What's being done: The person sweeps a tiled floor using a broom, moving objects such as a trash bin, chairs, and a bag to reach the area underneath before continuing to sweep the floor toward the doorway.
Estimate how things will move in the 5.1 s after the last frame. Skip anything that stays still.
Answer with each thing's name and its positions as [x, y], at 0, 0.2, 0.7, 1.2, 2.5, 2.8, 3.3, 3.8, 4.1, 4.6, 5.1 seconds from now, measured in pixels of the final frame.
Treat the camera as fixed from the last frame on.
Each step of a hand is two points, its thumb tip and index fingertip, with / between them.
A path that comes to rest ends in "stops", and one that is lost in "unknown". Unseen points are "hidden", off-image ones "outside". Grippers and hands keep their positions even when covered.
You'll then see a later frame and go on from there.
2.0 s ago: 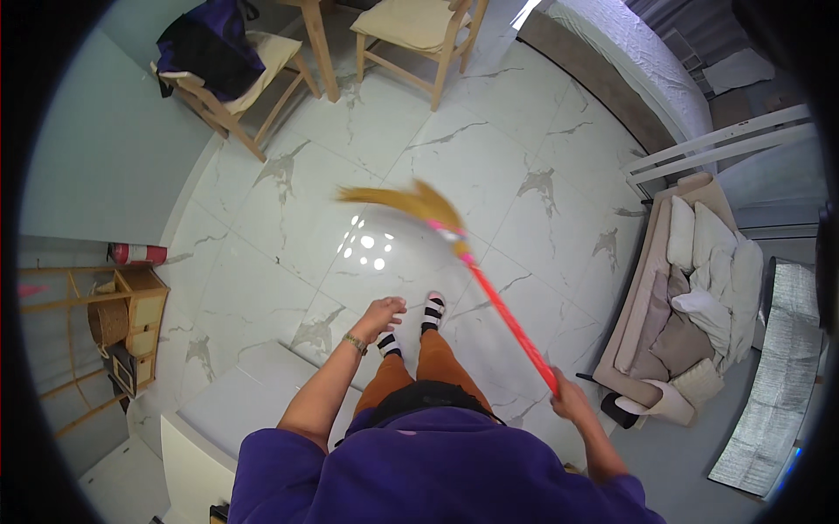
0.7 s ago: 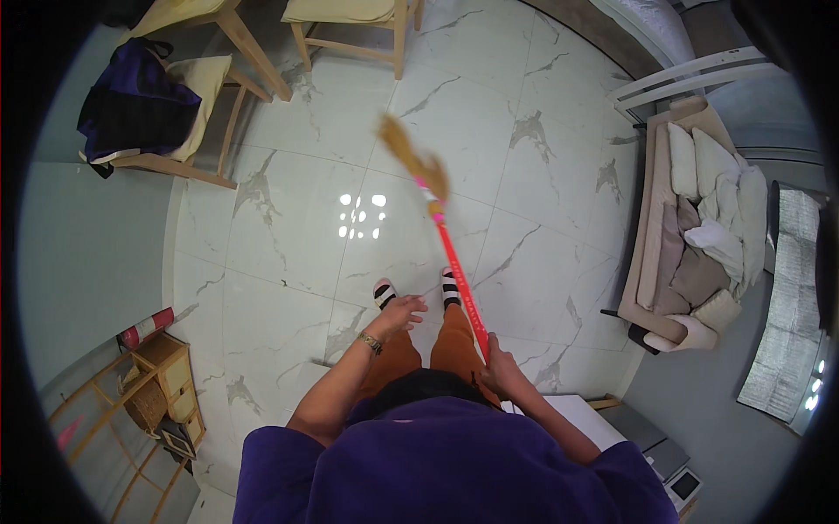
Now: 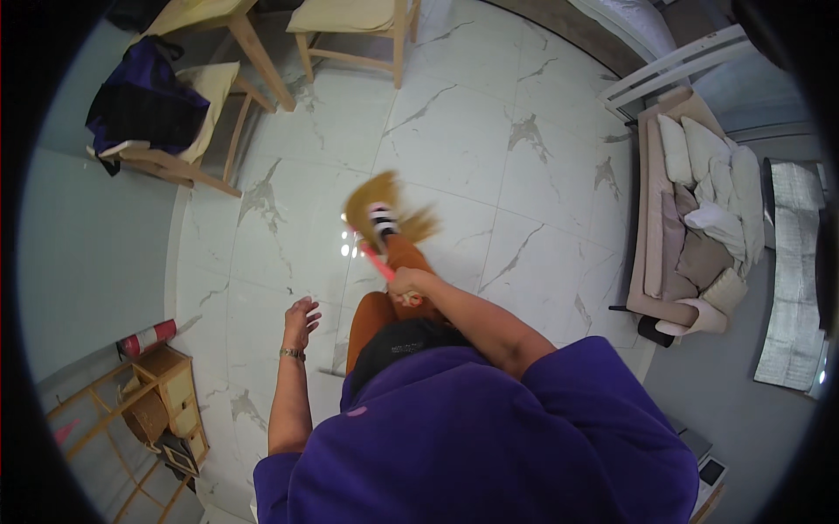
straw broom with red handle: [364, 245] [317, 242] [447, 197] [522, 232] [468, 183] [342, 208] [516, 78] [348, 126] [308, 197] [513, 194] [348, 215]
left hand: [309, 301]/[312, 299] [314, 290]/[316, 288] [332, 287]/[332, 286] [403, 293]/[395, 293] [369, 214]/[364, 215] [314, 263]/[312, 264] [313, 212]/[311, 215] [386, 263]/[382, 268] [336, 309]/[332, 309] [351, 309]/[348, 309] [373, 300]/[365, 300]
right hand: [396, 298]/[398, 300] [392, 299]/[395, 301] [564, 303]/[546, 272] [585, 284]/[580, 275] [477, 250]/[477, 250] [406, 246]/[407, 250] [606, 145]/[597, 140] [376, 168]/[374, 168] [456, 216]/[440, 204] [528, 290]/[529, 287] [439, 258]/[433, 258]

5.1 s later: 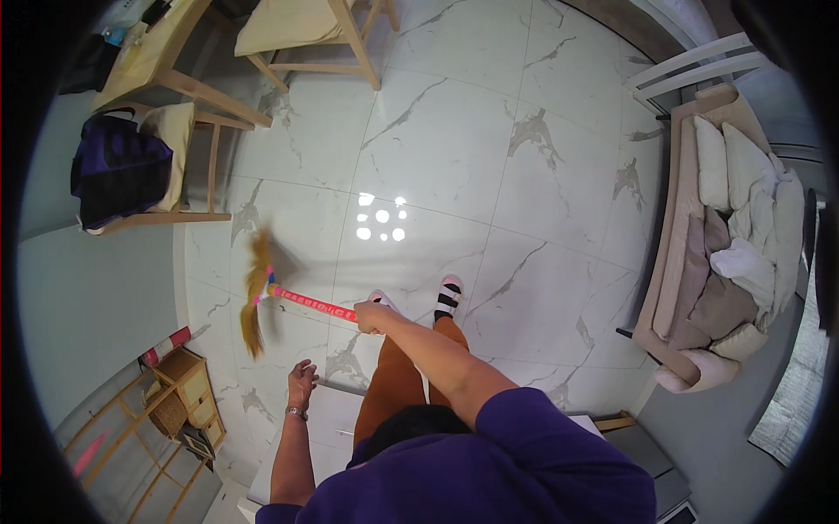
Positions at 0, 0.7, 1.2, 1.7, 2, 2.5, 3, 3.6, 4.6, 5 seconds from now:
straw broom with red handle: [281, 293] [489, 252] [487, 265] [482, 254] [362, 255] [470, 127] [323, 94] outside outside outside
wooden chair with cream cushion: [312, 26] [312, 26] [312, 26] [312, 26] [312, 26] [312, 26] [312, 26] [304, 1] [373, 54] [421, 108]
left hand: [315, 367]/[312, 362] [426, 260]/[420, 243] [418, 241]/[414, 222] [332, 245]/[332, 246] [227, 264]/[221, 264] [178, 267]/[164, 262] [273, 23]/[261, 4] outside [440, 17]/[431, 11] [530, 89]/[510, 85]
right hand: [373, 331]/[372, 327] [531, 370]/[538, 346] [510, 383]/[520, 367] [523, 378]/[532, 360] [432, 366]/[425, 350] [556, 305]/[548, 276] [382, 143]/[383, 143] [606, 17]/[600, 24] outside outside

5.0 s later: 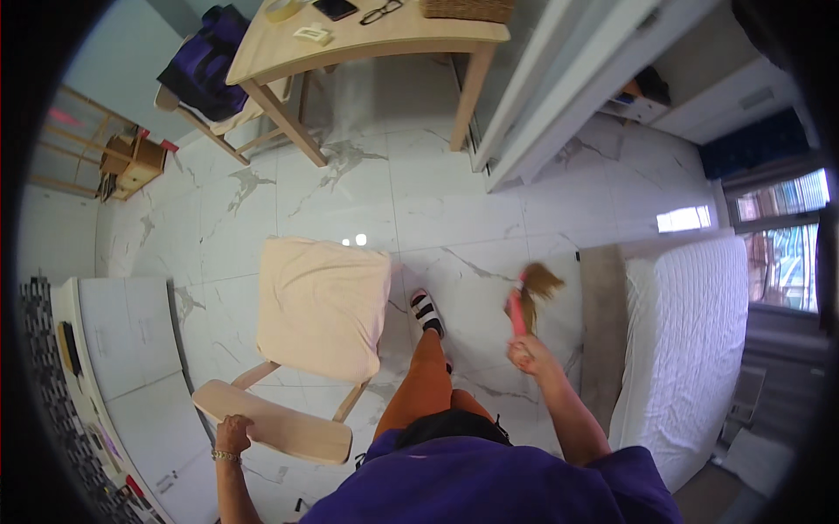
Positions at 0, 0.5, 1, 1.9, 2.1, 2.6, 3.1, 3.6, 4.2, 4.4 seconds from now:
straw broom with red handle: [518, 299] [348, 146] [362, 141] [364, 105] [409, 93] [375, 84] [335, 87] [339, 115] [324, 213] [233, 201]
left hand: [249, 429]/[251, 416] [321, 234]/[313, 208] [362, 245]/[353, 239] [372, 188]/[357, 172] [415, 142]/[405, 137] [423, 103]/[405, 104] [406, 144]/[398, 142] [402, 187]/[396, 187] [250, 402]/[215, 398] [251, 401]/[214, 402]
right hand: [509, 343]/[523, 349] [423, 229]/[422, 222] [414, 199]/[413, 193] [426, 153]/[422, 145] [427, 150]/[429, 142] [419, 102]/[411, 106] [397, 84]/[398, 83] [385, 125]/[380, 122] [357, 217]/[363, 212] [280, 195]/[283, 196]

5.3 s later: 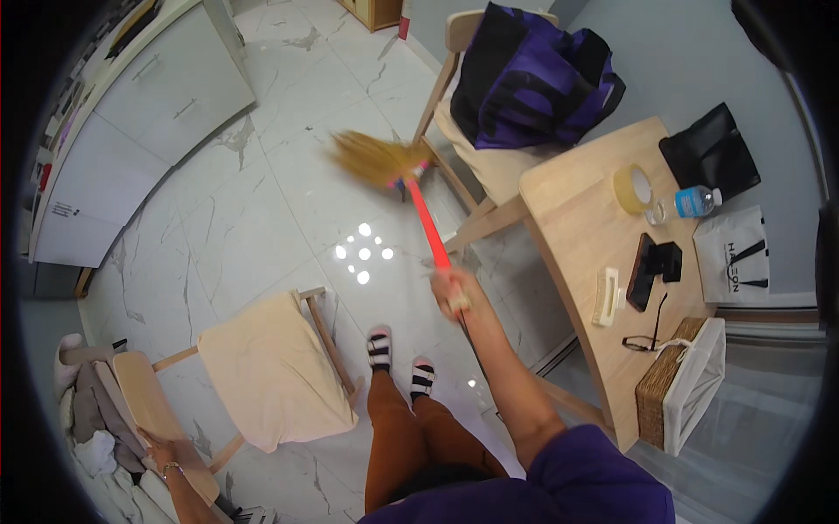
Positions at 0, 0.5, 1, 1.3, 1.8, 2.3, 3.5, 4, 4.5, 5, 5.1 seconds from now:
straw broom with red handle: [413, 189] [350, 133] [305, 71] [282, 148] [321, 42] [405, 151] [516, 148] [462, 61] [541, 101] [493, 86] [481, 83]
wooden chair with cream cushion: [485, 157] [485, 157] [485, 157] [485, 157] [485, 157] [483, 140] hidden hidden hidden hidden hidden
left hand: [166, 441]/[135, 419] [175, 433]/[135, 421] [158, 324]/[132, 302] [209, 270]/[185, 241] [316, 36]/[314, 18] [491, 33]/[491, 29] unknown
right hand: [443, 270]/[456, 282] [353, 156]/[365, 162] [344, 148]/[349, 143] [348, 171]/[345, 174] [365, 102]/[371, 90] [258, 205]/[301, 220] [391, 186]/[428, 196] [445, 90]/[447, 93] [516, 117]/[520, 129] [509, 130]/[508, 130] [490, 123]/[488, 121]

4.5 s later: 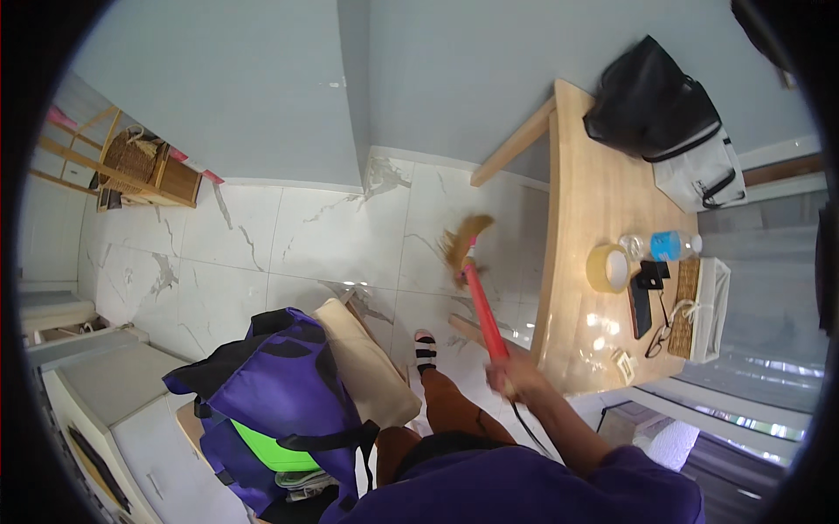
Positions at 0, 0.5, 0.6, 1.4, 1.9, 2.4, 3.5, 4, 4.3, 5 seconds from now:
straw broom with red handle: [469, 271] [379, 230] [372, 249] [370, 262] [185, 271] [342, 295] [443, 424] [325, 397] [214, 334] [143, 294]
wooden chair with cream cushion: hidden hidden hidden hidden hidden [354, 380] [408, 264] [428, 229] stops
purple, black and green bag: hidden hidden hidden hidden hidden [288, 415] [426, 195] [451, 178] stops
right hand: [486, 359]/[487, 340] [446, 279]/[440, 268] [431, 301]/[420, 287] [418, 316]/[413, 302] [254, 297]/[247, 291] [383, 358]/[381, 341] [479, 518]/[481, 498] [362, 441]/[366, 435] [226, 359]/[232, 356] [166, 368]/[184, 343]

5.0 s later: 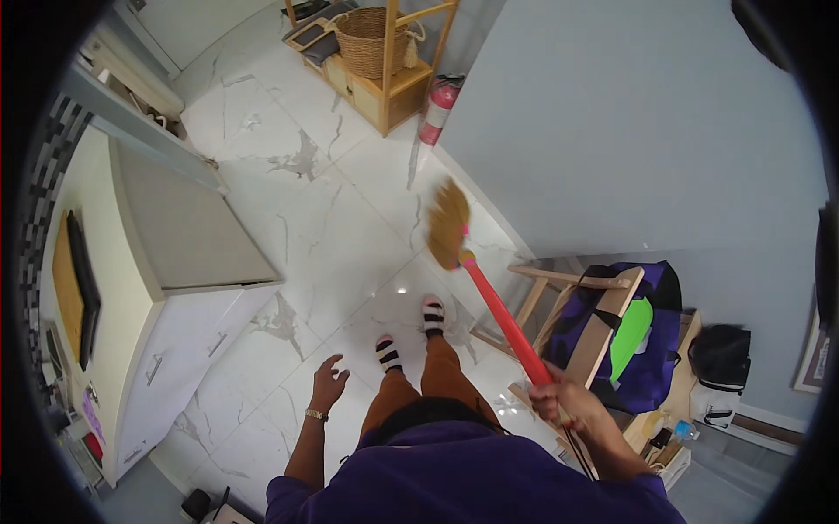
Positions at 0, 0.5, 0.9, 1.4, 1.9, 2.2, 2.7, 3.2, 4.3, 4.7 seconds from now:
straw broom with red handle: [471, 266] [439, 188] [386, 175] [361, 388] [301, 227] [317, 133] [225, 161] [224, 103] [267, 100] [284, 154]
left hand: [349, 373]/[343, 356] [376, 389]/[365, 378] [387, 388]/[374, 373] [211, 381]/[183, 369] [164, 285]/[131, 276] [161, 286]/[125, 275] stops
right hand: [530, 387]/[525, 362] [443, 223]/[455, 223] [421, 265]/[425, 265] [452, 359]/[445, 358] [345, 224]/[350, 221] [368, 130]/[371, 131] [274, 147]/[278, 149] [244, 117]/[248, 116] [267, 136]/[269, 137] [294, 188]/[297, 191]

